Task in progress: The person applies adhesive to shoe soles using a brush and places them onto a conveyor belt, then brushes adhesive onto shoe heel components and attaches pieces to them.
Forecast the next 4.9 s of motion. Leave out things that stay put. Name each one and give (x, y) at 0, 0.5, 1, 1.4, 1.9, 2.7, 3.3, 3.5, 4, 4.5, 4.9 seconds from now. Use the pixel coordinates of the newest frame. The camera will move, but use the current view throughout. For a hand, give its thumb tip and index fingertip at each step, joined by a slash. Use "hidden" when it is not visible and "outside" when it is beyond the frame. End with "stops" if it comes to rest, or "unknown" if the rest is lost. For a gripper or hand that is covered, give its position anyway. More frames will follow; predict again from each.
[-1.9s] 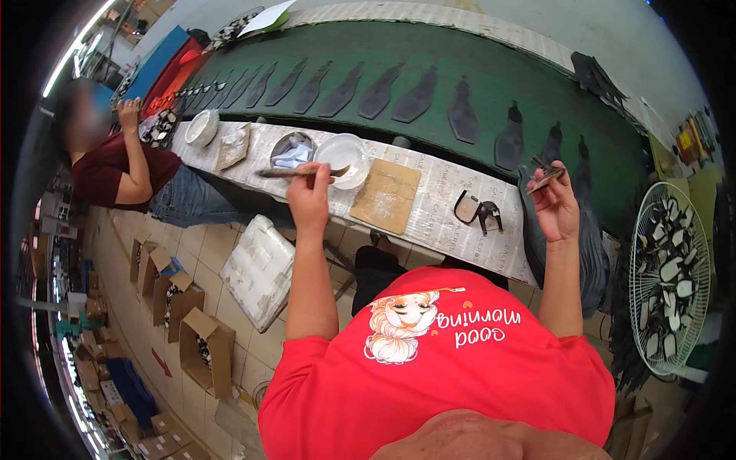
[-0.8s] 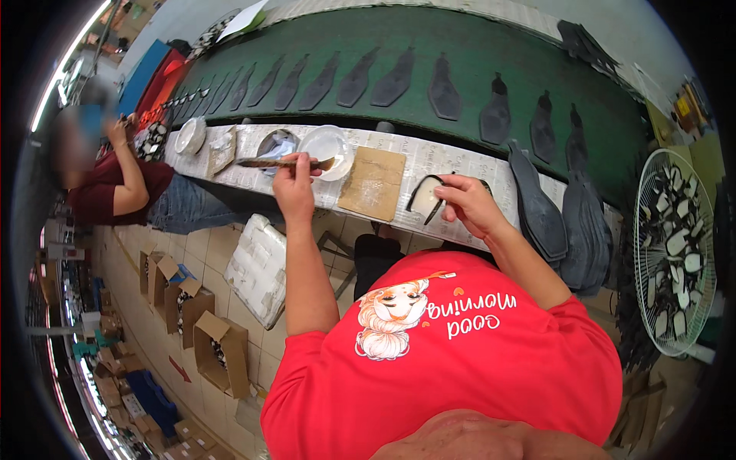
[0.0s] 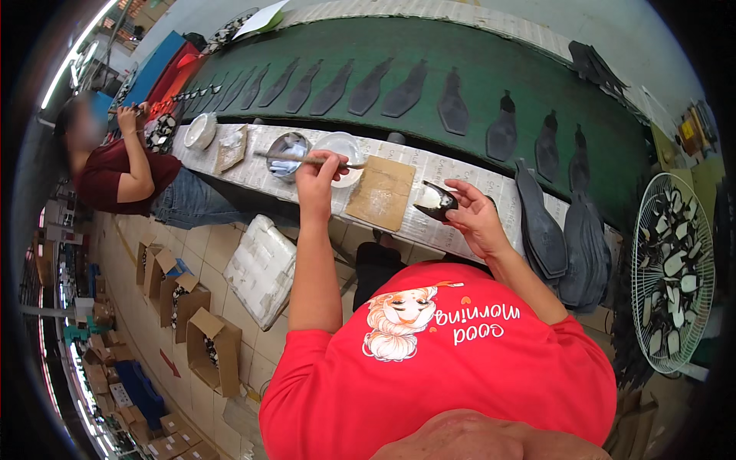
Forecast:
glue brush: (308, 160) (360, 216) (367, 214) (370, 215) (370, 214) (369, 213) (362, 212) (360, 212) (336, 204) (324, 144) (332, 183)
black shoe heel with white face: (436, 201) (435, 206) (434, 208) (433, 209) (431, 209) (428, 211) (425, 212) (425, 213) (425, 217) (434, 210) (433, 207)
left hand: (336, 158)/(337, 159) (396, 217)/(400, 210) (400, 218)/(405, 212) (404, 217)/(408, 209) unknown
right hand: (449, 214)/(445, 184) (444, 223)/(443, 192) stops

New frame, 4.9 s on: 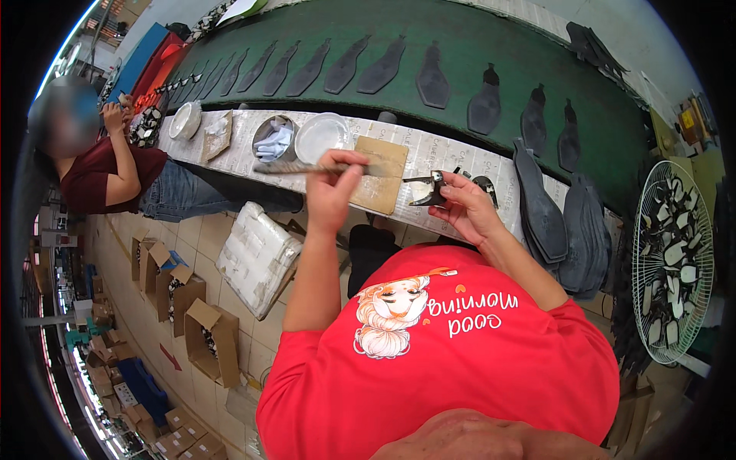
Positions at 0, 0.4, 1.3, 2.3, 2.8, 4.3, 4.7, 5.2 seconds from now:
glue brush: (320, 168) (365, 194) (367, 199) (350, 212) (367, 208) (340, 217) (325, 219) (361, 217)
black shoe heel with white face: (428, 189) (426, 192) (425, 193) (422, 197) (423, 197) (425, 197) (424, 201) (426, 207)
left hand: (356, 164)/(356, 160) (399, 194)/(400, 186) (394, 200)/(396, 195) (384, 204)/(384, 198) (399, 204)/(397, 198) (374, 214)/(373, 211) (361, 210)/(362, 206) (395, 212)/(398, 207)
right hand: (444, 188)/(434, 174) (440, 191)/(434, 178) (441, 194)/(435, 179) (438, 197)/(432, 184) (436, 198)/(431, 183) (440, 194)/(432, 181) (442, 196)/(427, 183) (437, 198)/(412, 189)

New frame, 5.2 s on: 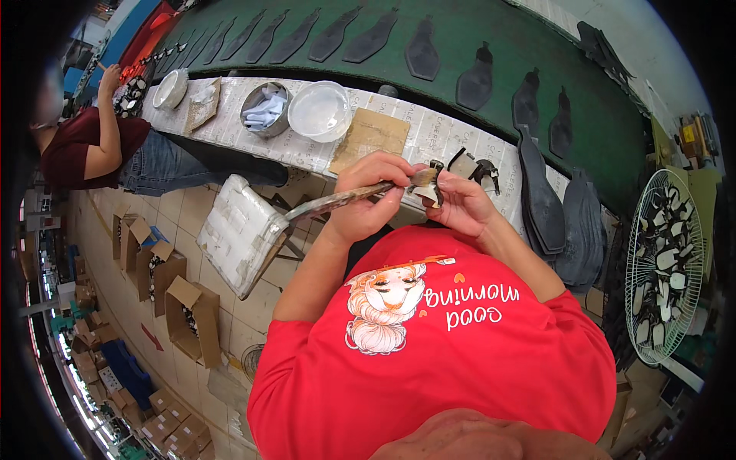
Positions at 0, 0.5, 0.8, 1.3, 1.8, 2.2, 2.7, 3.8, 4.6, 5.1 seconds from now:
glue brush: (362, 193) (363, 179) (357, 186) (378, 196) (348, 177) (364, 188) (346, 192) (204, 117) (293, 82) (240, 72)
black shoe heel with white face: (429, 186) (424, 187) (432, 168) (436, 166) (432, 168) (427, 173) (429, 175) (425, 189) (438, 171) (426, 178)
left hand: (399, 189)/(403, 184) (395, 164)/(398, 158) (406, 172)/(397, 163) (431, 193)/(421, 184) (396, 167)/(392, 158) (403, 178)/(404, 170) (386, 173)/(389, 164) (220, 108)/(230, 98) (280, 99)/(282, 96) (260, 77)/(262, 80)
right hand: (442, 178)/(414, 167) (438, 184)/(412, 171) (441, 174)/(425, 158) (442, 177)/(429, 156) (442, 176)/(431, 161) (439, 176)/(428, 161) (442, 175)/(430, 163) (440, 187)/(415, 168) (449, 168)/(428, 151) (440, 172)/(416, 157)

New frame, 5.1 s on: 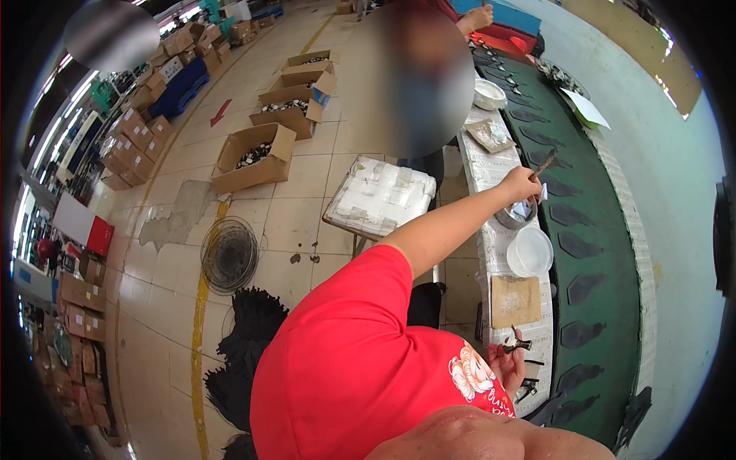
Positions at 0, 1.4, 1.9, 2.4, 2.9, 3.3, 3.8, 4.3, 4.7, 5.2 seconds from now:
glue brush: (538, 171) (557, 290) (554, 306) (547, 314) (541, 290) (523, 287) (499, 285) (468, 278) (487, 246) (530, 232)
black shoe heel with white face: (516, 344) (566, 345) (569, 350) (567, 352) (574, 350) (585, 363) (591, 357) stops
small white patch: hidden (584, 333) (580, 342) (570, 343) (577, 342) (584, 357) (589, 352) stops
small wad of white patches: hidden hidden (559, 350) (557, 351) (571, 358) (566, 333) (558, 305) (529, 303) (570, 392) (560, 416)
left hand: (539, 190)/(536, 191) (549, 314)/(555, 312) (548, 333)/(551, 329) (545, 332)/(556, 316) (544, 304)/(552, 298) (536, 291)/(533, 299) (513, 294)/(521, 291) (480, 290)/(486, 291) (498, 258)/(499, 257) (538, 245)/(533, 244)
right hand: (519, 351)/(518, 329) (534, 350)/(549, 342) (535, 352)/(551, 347) (534, 352)/(551, 348) (551, 358)/(565, 354) (578, 365)/(583, 363) (530, 323)/(551, 310) (500, 319)/(524, 306) (540, 387)/(564, 390) (538, 410)/(552, 415)

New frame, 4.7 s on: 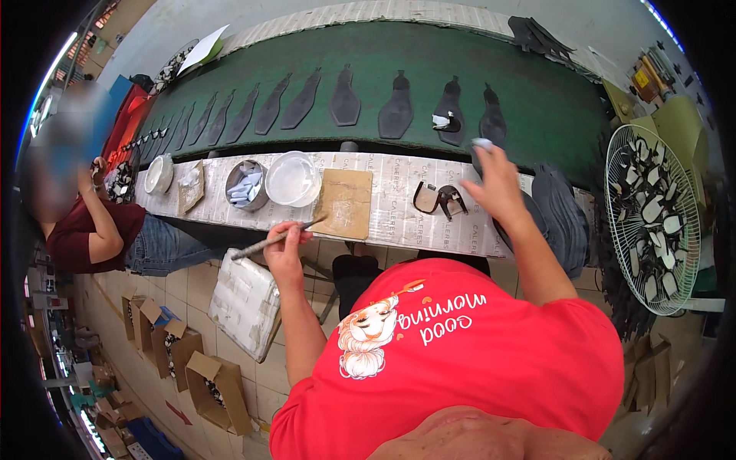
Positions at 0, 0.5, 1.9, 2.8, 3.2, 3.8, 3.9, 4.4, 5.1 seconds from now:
glue brush: (278, 238) (273, 181) (302, 199) (328, 195) (330, 208) (287, 212) (284, 209) (322, 217) (290, 191)
small wad of white patches: (482, 144) (511, 159) (397, 145) (390, 150) (393, 157) (399, 167) (400, 170) (407, 172) (404, 191)
black shoe sole: (520, 213) (494, 202) (396, 188) (389, 187) (393, 194) (398, 203) (398, 206) (403, 205) (401, 224)
left hand: (293, 227)/(293, 223) (288, 173)/(288, 177) (329, 197)/(331, 196) (338, 188)/(337, 186) (341, 200)/(342, 198) (307, 210)/(309, 205) (306, 207)/(308, 203) (335, 214)/(336, 210) (318, 209)/(327, 203)
right hand: (463, 183)/(477, 151) (492, 187)/(506, 167) (407, 189)/(400, 157) (404, 191)/(394, 162) unknown

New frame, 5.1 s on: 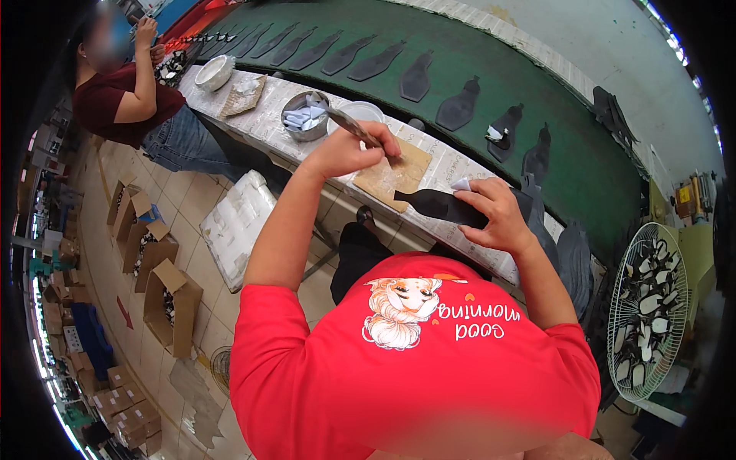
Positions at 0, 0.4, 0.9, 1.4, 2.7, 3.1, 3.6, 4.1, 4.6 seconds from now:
glue brush: (361, 133) (380, 144) (393, 146) (405, 150) (346, 164) (318, 149) (349, 139) (325, 153) (321, 158)
small wad of white patches: (461, 184) (458, 188) (452, 195) (466, 184) (582, 168) (613, 176) (549, 227) (577, 246) (588, 256)
black shoe sole: (458, 208) (455, 213) (449, 222) (459, 210) (567, 164) (564, 183) stops
left hand: (379, 162)/(391, 161) (395, 166)/(405, 166) (411, 162)/(421, 163) (427, 167)/(431, 163) (372, 151)/(377, 145) (333, 140)/(339, 135) (368, 137)/(374, 130) (340, 150)/(347, 145) (338, 155)/(343, 149)
right hand: (469, 225)/(462, 194) (466, 232)/(460, 198) (461, 240)/(455, 206) (468, 230)/(465, 196) (558, 151)/(572, 161) (589, 179)/(606, 182) (523, 235)/(541, 235) (552, 262)/(575, 251) (575, 256)/(586, 254)

